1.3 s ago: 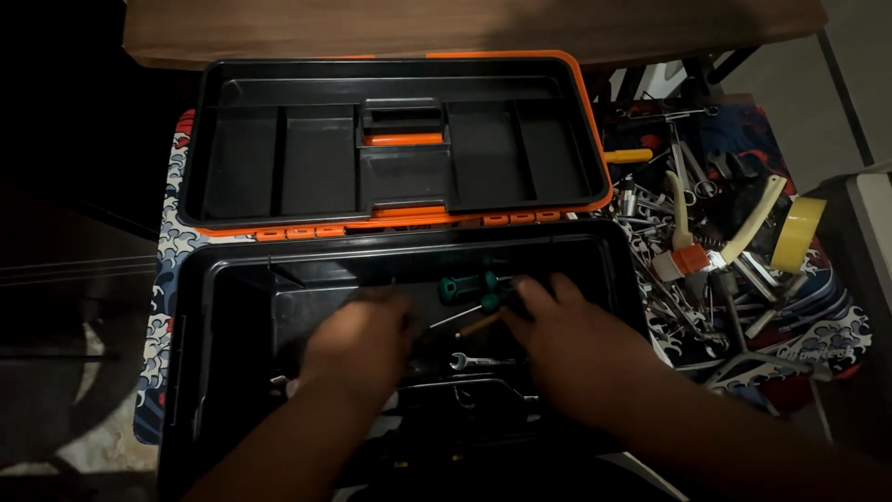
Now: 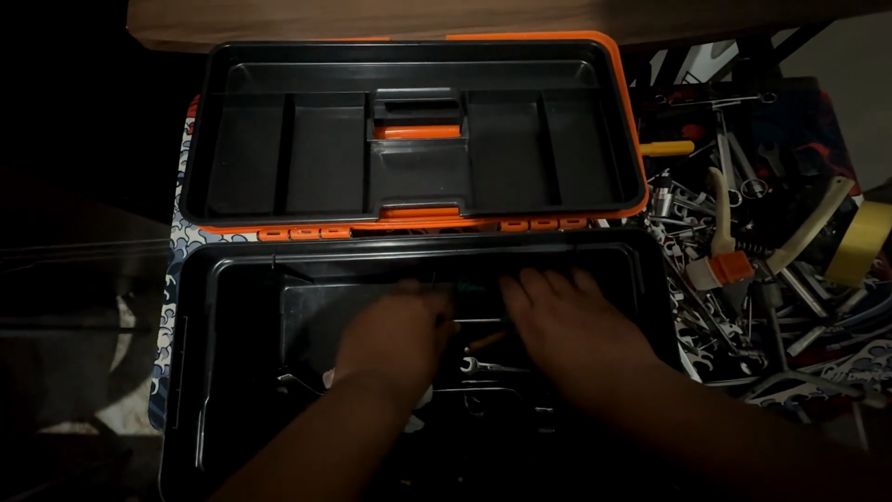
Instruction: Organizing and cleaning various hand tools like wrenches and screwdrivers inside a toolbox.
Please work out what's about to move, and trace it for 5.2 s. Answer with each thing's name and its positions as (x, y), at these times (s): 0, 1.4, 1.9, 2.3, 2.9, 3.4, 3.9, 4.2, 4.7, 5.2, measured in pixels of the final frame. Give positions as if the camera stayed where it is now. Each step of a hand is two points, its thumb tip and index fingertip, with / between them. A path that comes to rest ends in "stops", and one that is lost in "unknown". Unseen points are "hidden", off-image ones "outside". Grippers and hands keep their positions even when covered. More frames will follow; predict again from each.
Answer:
stubby green screwdriver: hidden (457, 316) (397, 309) (406, 227) (405, 119) (394, 52) (391, 60) (396, 69) (358, 61) (360, 64)
long green screwdriver: (491, 318) (488, 300) (523, 275) (522, 190) (530, 107) (519, 73) (527, 68) (532, 66) (536, 62) (529, 57)
thin wooden-handled tool: (484, 340) hidden (427, 326) (438, 253) (417, 138) (412, 69) (403, 78) (419, 77) (429, 86) (465, 85)
clear-handled tester screwdriver: hidden hidden hidden hidden (348, 65) (319, 4) (321, 8) (334, 18) hidden hidden
crumpled white tissue: (415, 402) (402, 424) (289, 426) (281, 357) (307, 231) (314, 187) (313, 182) (313, 180) (272, 172) (275, 171)
left hand: (451, 331)/(443, 324) (466, 355)/(460, 308) (408, 346)/(412, 310) (402, 281)/(415, 230) (393, 153)/(403, 105) (382, 82)/(386, 33) (359, 85)/(380, 44) (366, 94)/(389, 52) (348, 82)/(357, 55) (347, 102)/(364, 76)
right hand: (542, 349)/(507, 286) (506, 340)/(481, 311) (506, 312)/(487, 278) (535, 245)/(507, 138) (542, 134)/(527, 97) (541, 86)/(508, 58) (577, 94)/(538, 54) (594, 121)/(570, 43) (590, 125)/(590, 39) (594, 121)/(577, 61)

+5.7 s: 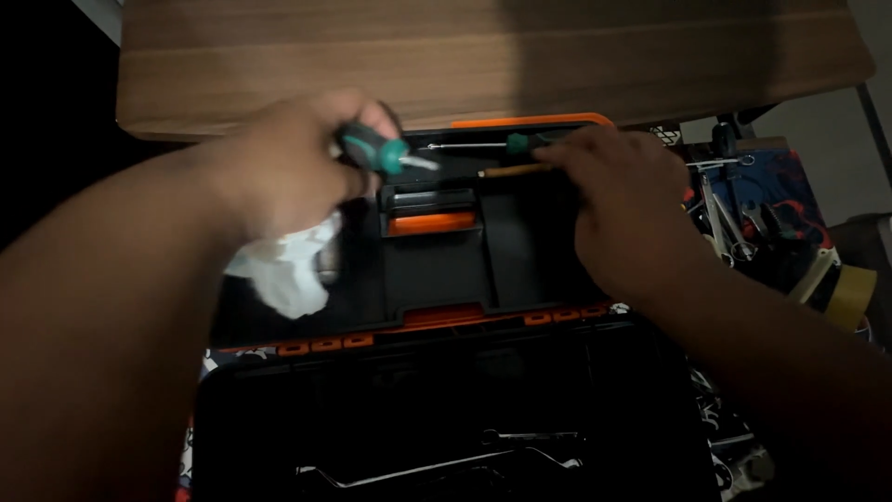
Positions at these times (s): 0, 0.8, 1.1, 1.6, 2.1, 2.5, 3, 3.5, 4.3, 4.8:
stubby green screwdriver: (382, 152) (407, 163) (424, 160) (473, 151) stops
thin wooden-handled tool: (517, 170) (545, 164) (547, 162) (554, 157) stops
clear-handled tester screwdriver: hidden (337, 110) (349, 118) (368, 131) (366, 158) (356, 169) (352, 183) (365, 161) stops
crumpled white tissue: (287, 268) (311, 280) (321, 275) (309, 259) (304, 228) (257, 236) (262, 250) (267, 265) (584, 358) (618, 427)
left hand: (368, 183)/(394, 152) (391, 193)/(397, 129) (401, 186)/(387, 133) (389, 163)/(382, 101) (375, 192)/(392, 129) (329, 209)/(348, 132) (310, 173)/(347, 174) (340, 141)/(364, 141) (559, 315)/(565, 307) (587, 385)/(590, 368)
right hand: (598, 204)/(549, 154) (595, 222)/(557, 167) (597, 223)/(555, 168) (591, 218)/(555, 167) (574, 228)/(552, 170) (573, 228)/(556, 171) (570, 229)/(557, 170) (573, 236)/(549, 170) (582, 371)/(584, 321) (626, 464)/(605, 358)

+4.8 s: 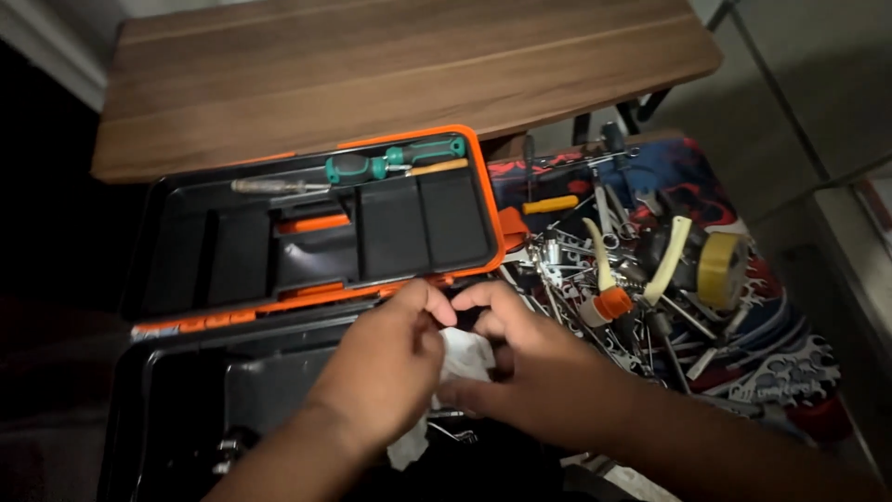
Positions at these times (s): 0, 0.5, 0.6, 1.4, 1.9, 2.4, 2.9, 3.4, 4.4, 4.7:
crumpled white tissue: (457, 367) (443, 450) (436, 456) hidden hidden hidden hidden hidden (173, 487) outside
long offset ring wrench: (315, 431) (315, 431) (315, 431) (315, 431) (349, 446) (359, 457) (372, 441) (369, 442) (353, 445) (353, 445)
large combination wrench: hidden hidden hidden hidden hidden hidden hidden (567, 279) (376, 292) (338, 417)
left hand: (436, 336)/(446, 325) (424, 402)/(421, 355) (414, 397)/(422, 367) (354, 456)/(372, 420) (351, 446)/(362, 431) (358, 456)/(365, 431) (363, 434)/(367, 428) (381, 462)/(378, 431) (127, 374)/(212, 376) (209, 443)/(209, 427)
right hand: (442, 386)/(445, 310) (560, 356)/(537, 306) (548, 357)/(527, 299) (552, 275)/(549, 257) (550, 253)/(524, 226) (546, 261)/(512, 241) (574, 364)/(592, 369) (558, 296)/(591, 321) (469, 325)/(500, 333) (386, 444)/(420, 423)

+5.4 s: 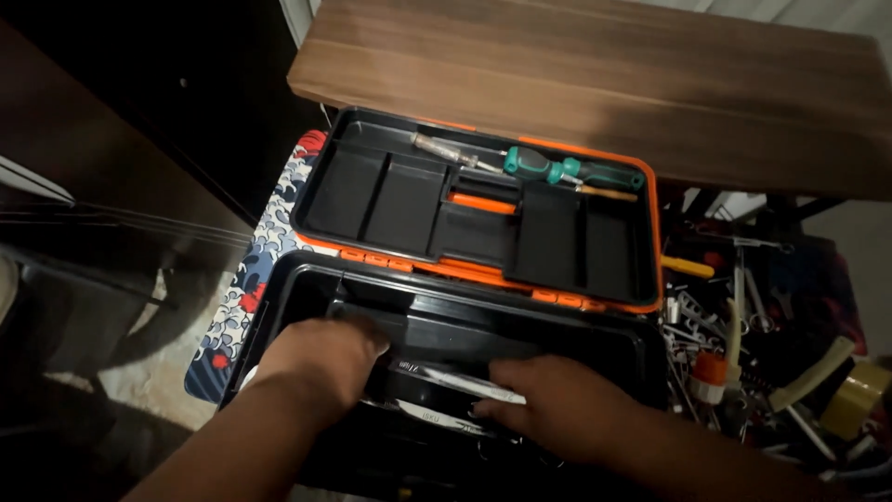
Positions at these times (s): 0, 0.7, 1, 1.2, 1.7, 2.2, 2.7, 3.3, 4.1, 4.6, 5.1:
large combination wrench: (446, 379) (464, 379) (469, 377) (468, 376) (462, 378) (452, 392) (448, 376) (448, 377) (444, 377) (439, 375) (437, 392)
left hand: (364, 354)/(368, 356) (360, 358)/(368, 336) (360, 360)/(375, 345) (353, 363)/(369, 347) (350, 362)/(353, 359) (377, 383)/(378, 360) (377, 361)/(394, 341) (384, 361)/(406, 321) (376, 355)/(382, 348) (351, 395)/(413, 336) (367, 373)/(420, 333)
right hand: (479, 414)/(498, 403) (569, 428)/(545, 395) (564, 428)/(550, 393) (563, 426)/(546, 372) (540, 405)/(541, 396) (513, 447)/(536, 446) (502, 419)/(520, 403) (531, 466)/(513, 402) (524, 432)/(539, 417) (513, 442)/(515, 408) (517, 463)/(511, 396)

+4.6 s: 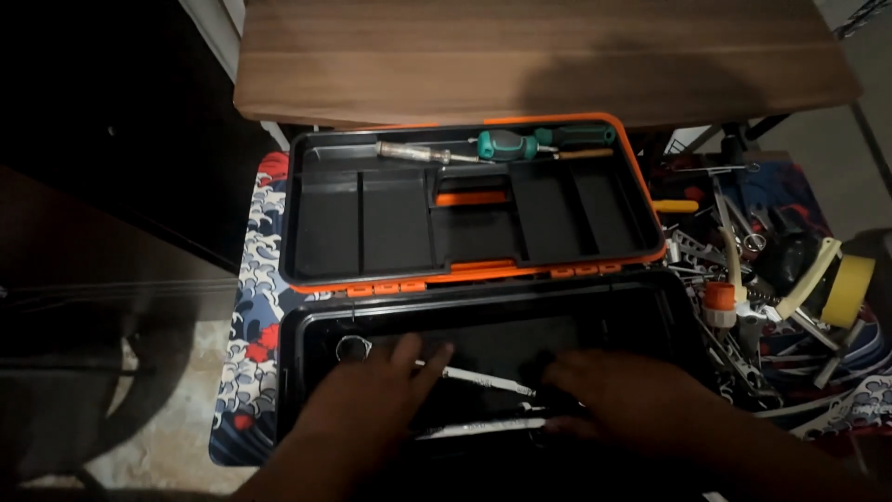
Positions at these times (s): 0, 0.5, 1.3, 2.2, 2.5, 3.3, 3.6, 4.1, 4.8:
crumpled white tissue: hidden hidden hidden hidden (534, 448) (374, 415) (386, 405) (492, 370) (640, 321)
large combination wrench: (471, 376) (475, 395) (451, 378) stops
medium steel wrench: hidden hidden hidden (784, 344) (710, 329) (447, 366) (447, 362) (503, 356) (549, 365)
left hand: (399, 426)/(442, 349) (409, 399)/(450, 345) (510, 433)/(503, 426) (550, 407)/(565, 362) (508, 329)/(521, 336) (380, 361)/(369, 344) (378, 375)/(399, 348) (449, 368)/(464, 358) (760, 365)/(758, 359)
right hand: (568, 424)/(558, 389) (577, 443)/(551, 378) (743, 419)/(742, 410) (778, 352)/(773, 345) (773, 369)/(764, 351) (519, 378)/(502, 363) (528, 367)/(512, 353) (551, 378)/(538, 351) (778, 361)/(780, 347)

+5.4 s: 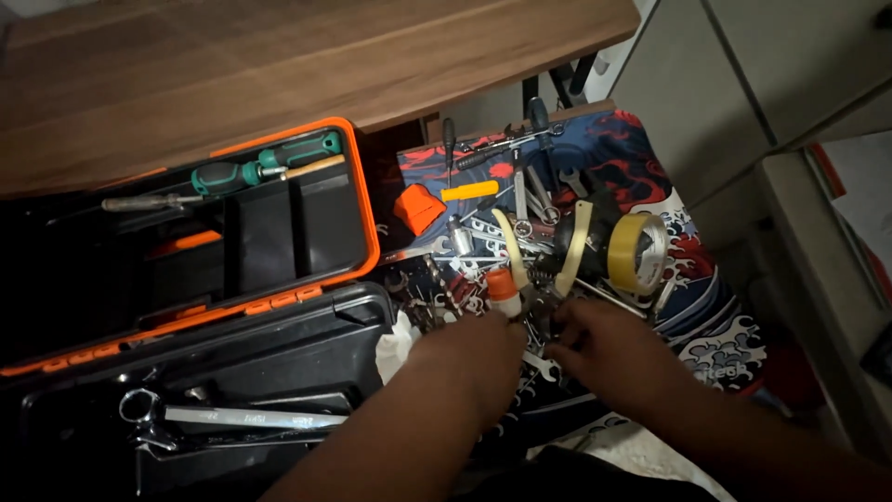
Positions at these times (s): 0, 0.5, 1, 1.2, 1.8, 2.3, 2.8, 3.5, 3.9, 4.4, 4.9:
crumpled white tissue: (396, 349) (447, 319) (487, 297) (504, 288) (491, 314) (354, 439) (172, 328) outside outside (32, 426) (92, 424)
shiny combination wrench: (520, 195) (520, 195) (522, 196) (524, 191) (522, 186) (453, 278) (249, 346) (137, 471) outside (126, 455) (135, 419)
left hand: (497, 372)/(509, 352) (494, 279)/(510, 227) (524, 216)/(523, 209) (546, 226)/(507, 198) (534, 205)/(500, 187) (410, 259)/(385, 357) (157, 342)/(148, 297) (97, 412)/(82, 469) outside outside/(46, 373) outside/(108, 350)
right hand: (543, 353)/(553, 325) (549, 337)/(564, 335) (567, 355)/(567, 337) (573, 353)/(570, 337) (592, 334)/(598, 347) (516, 206)/(488, 232) (296, 337)/(296, 335) (191, 476)/(182, 463) outside (218, 454)/(188, 450) (146, 388)/(148, 405)

